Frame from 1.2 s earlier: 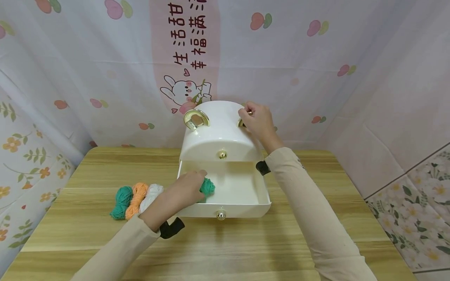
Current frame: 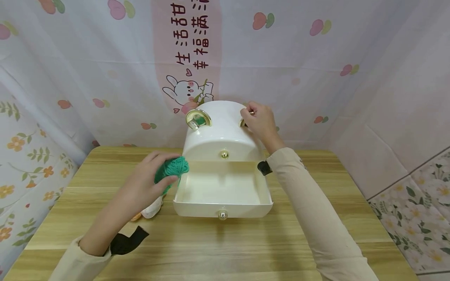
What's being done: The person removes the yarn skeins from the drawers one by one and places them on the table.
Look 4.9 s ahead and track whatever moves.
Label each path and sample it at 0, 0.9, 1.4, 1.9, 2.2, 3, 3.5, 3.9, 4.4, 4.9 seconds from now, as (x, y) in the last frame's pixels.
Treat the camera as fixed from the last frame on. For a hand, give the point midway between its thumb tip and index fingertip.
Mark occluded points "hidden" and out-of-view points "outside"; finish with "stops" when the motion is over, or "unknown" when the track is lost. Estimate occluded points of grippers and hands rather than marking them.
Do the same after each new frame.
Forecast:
teal green yarn skein: (173, 169) (113, 177) (103, 188) (106, 201) (107, 203) stops
left hand: (179, 167) (114, 172) (96, 182) (102, 195) (103, 196) (109, 191) (146, 185) (207, 217) (227, 220) (228, 218)

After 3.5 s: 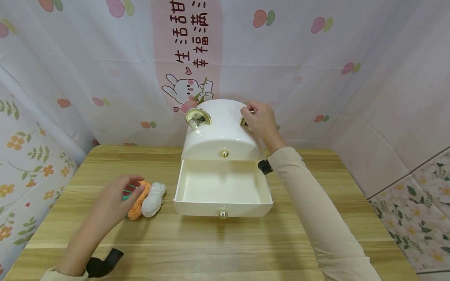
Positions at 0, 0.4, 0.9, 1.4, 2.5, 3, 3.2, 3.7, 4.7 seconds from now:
white rectangular drawer with gold knob: (224, 192) (224, 192) (223, 193) (223, 192) (223, 176) (222, 171) stops
left hand: (146, 184) (206, 217) (226, 219) (228, 217) (228, 188) (228, 176) (228, 175) (228, 174) (225, 189)

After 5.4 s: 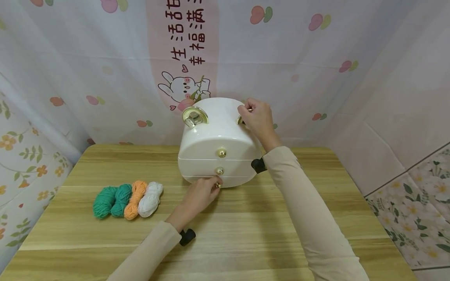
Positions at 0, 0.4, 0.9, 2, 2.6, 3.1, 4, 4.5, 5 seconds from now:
white curved drawer with gold knob: (219, 183) (219, 182) (219, 184) (218, 199) stops
left hand: (223, 188) (222, 188) (221, 189) (221, 220) (222, 228) (223, 211) (218, 208) (218, 208) (223, 199)

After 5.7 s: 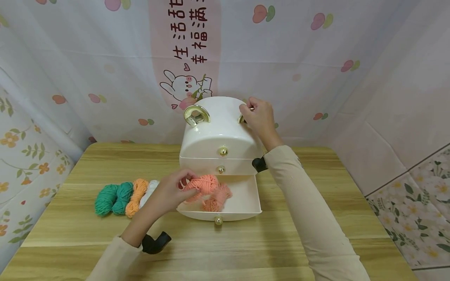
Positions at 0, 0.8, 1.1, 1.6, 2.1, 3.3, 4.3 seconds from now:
coral yarn skein: (202, 187) (125, 175) (103, 177) (88, 188) (93, 197) (100, 196) (100, 196)
left hand: (200, 187) (123, 174) (100, 175) (82, 186) (90, 194) (115, 182) (219, 193)

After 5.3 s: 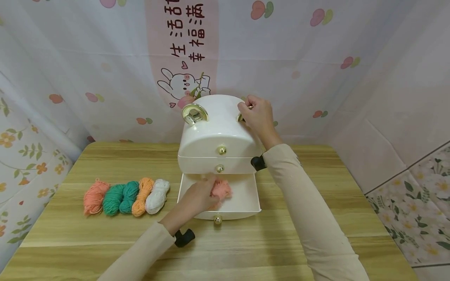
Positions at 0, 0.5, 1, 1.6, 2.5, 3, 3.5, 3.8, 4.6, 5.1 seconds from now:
light pink yarn skein: (219, 192) (214, 192) (180, 186) (126, 181) (70, 182) (77, 195) (78, 195) (77, 199) stops
left hand: (220, 190) (213, 194) (180, 189) (126, 182) (66, 182) (74, 193) (77, 191) (83, 189) (185, 209) (220, 224)

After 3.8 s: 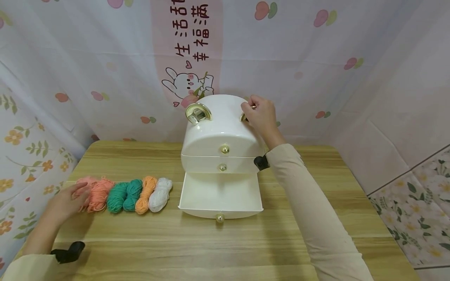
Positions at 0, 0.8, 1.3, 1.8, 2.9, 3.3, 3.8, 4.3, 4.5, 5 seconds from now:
white curved drawer with gold knob: (221, 197) (221, 197) (221, 197) (220, 197) (221, 190) (221, 185) (221, 183) stops
left hand: (88, 185) (188, 206) (221, 221) (226, 222) (228, 207) (227, 198) (227, 193) (226, 189) stops

